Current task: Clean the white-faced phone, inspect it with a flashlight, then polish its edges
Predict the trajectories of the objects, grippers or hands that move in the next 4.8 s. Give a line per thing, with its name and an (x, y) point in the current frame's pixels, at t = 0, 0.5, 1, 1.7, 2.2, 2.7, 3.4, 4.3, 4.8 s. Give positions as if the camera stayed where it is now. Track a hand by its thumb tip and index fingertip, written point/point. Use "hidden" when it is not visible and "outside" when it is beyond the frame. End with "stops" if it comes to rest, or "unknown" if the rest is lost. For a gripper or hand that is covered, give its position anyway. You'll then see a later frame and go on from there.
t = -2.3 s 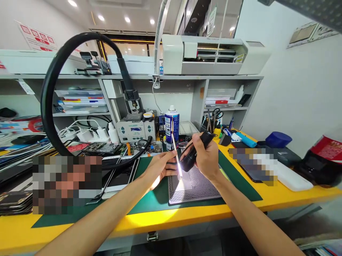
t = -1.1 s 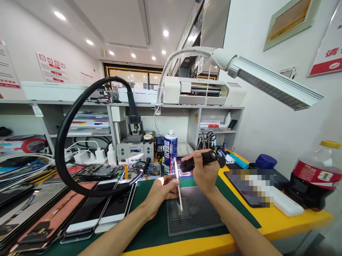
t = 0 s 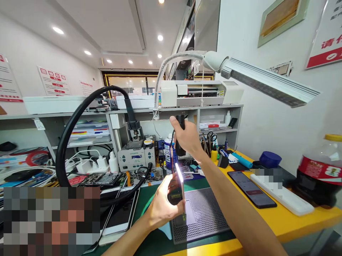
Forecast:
white-faced phone with rose-gold back: (180, 186) (181, 189) (175, 189) (174, 184) (175, 193) (171, 194) (168, 190) (160, 181) (154, 176)
black flashlight: (181, 135) (176, 137) (176, 137) (184, 135) (200, 201) (201, 191) (195, 188) (179, 234) (172, 231)
left hand: (187, 203)/(181, 175) (186, 204)/(182, 175) (170, 183)/(180, 176) (169, 173)/(182, 174) (169, 175)/(181, 185) (171, 176)/(175, 185) (170, 174)/(177, 186) (158, 167)/(168, 172) (152, 163)/(162, 165)
right hand: (171, 117)/(177, 134) (165, 120)/(173, 136) (165, 122)/(174, 137) (173, 126)/(183, 139) (189, 199)/(188, 196) (192, 187)/(190, 186) (188, 186)/(189, 184) (169, 232)/(162, 232) (163, 231)/(157, 232)

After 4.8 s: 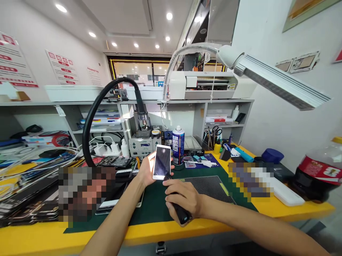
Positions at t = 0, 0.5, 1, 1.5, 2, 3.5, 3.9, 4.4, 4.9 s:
black flashlight: (177, 204) (170, 201) (170, 201) (170, 196) (171, 194) (171, 191) (171, 192) (169, 198) (169, 204)
left hand: (160, 151)/(169, 153) (152, 151)/(164, 154) (152, 151)/(160, 151) (153, 151)/(162, 151) (154, 151)/(166, 153) (157, 152)/(168, 154) (157, 152)/(169, 154) (153, 151)/(165, 152) (152, 150)/(165, 151)
right hand: (170, 203)/(165, 204) (165, 205)/(158, 203) (163, 205)/(158, 198) (165, 194)/(158, 192) (165, 191)/(160, 190) (166, 189)/(161, 187) (165, 191)/(161, 188) (164, 199)/(158, 195) (162, 204)/(157, 201)

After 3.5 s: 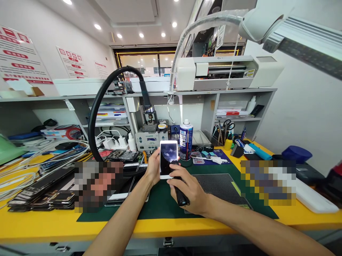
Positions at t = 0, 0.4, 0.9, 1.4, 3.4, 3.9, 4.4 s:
black flashlight: (179, 189) (179, 191) (177, 197) (176, 203) (185, 196) (185, 202) (185, 202)
left hand: (163, 147)/(175, 150) (163, 147)/(176, 150) (160, 146)/(172, 147) (158, 145)/(171, 147) (160, 148)/(166, 148) (164, 147)/(171, 153) (165, 148)/(170, 156)
right hand: (173, 187)/(168, 185) (172, 189)/(168, 186) (171, 197)/(165, 193) (169, 202)/(164, 199) (177, 194)/(176, 194) (179, 201)/(174, 201) (178, 199)/(173, 199)

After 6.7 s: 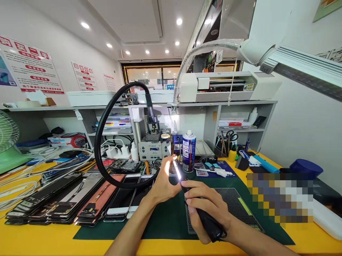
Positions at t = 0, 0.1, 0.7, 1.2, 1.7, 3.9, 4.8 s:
white-faced phone with rose-gold back: (177, 171) (177, 172) (178, 172) (179, 173) (179, 172) (171, 182) (173, 182)
black flashlight: (204, 215) (203, 215) (208, 211) (212, 170) (213, 172) (189, 168) (189, 168)
left hand: (181, 182)/(176, 158) (181, 183)/(177, 158) (181, 182)/(177, 157) (181, 183)/(179, 158) (183, 182)/(180, 158) (179, 175)/(178, 168) (183, 176)/(182, 169)
right hand: (195, 208)/(188, 207) (196, 208)/(188, 207) (197, 205)/(190, 202) (218, 150)/(207, 165) (217, 152)/(213, 165) unknown

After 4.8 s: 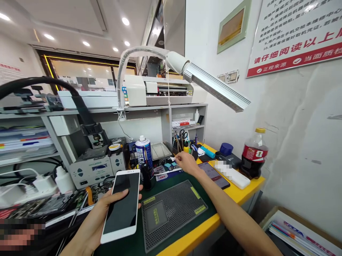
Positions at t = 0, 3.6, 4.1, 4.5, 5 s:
left hand: (134, 191)/(135, 182) (114, 188)/(129, 177) stops

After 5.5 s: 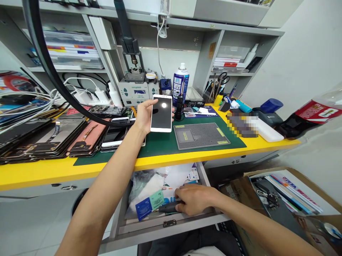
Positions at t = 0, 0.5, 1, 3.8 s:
dark gray rotary polishing tool: (174, 207) (181, 196) (191, 192) hidden
right hand: (178, 210)/(180, 202) (188, 201)/(185, 195) (194, 196)/(194, 191) unknown

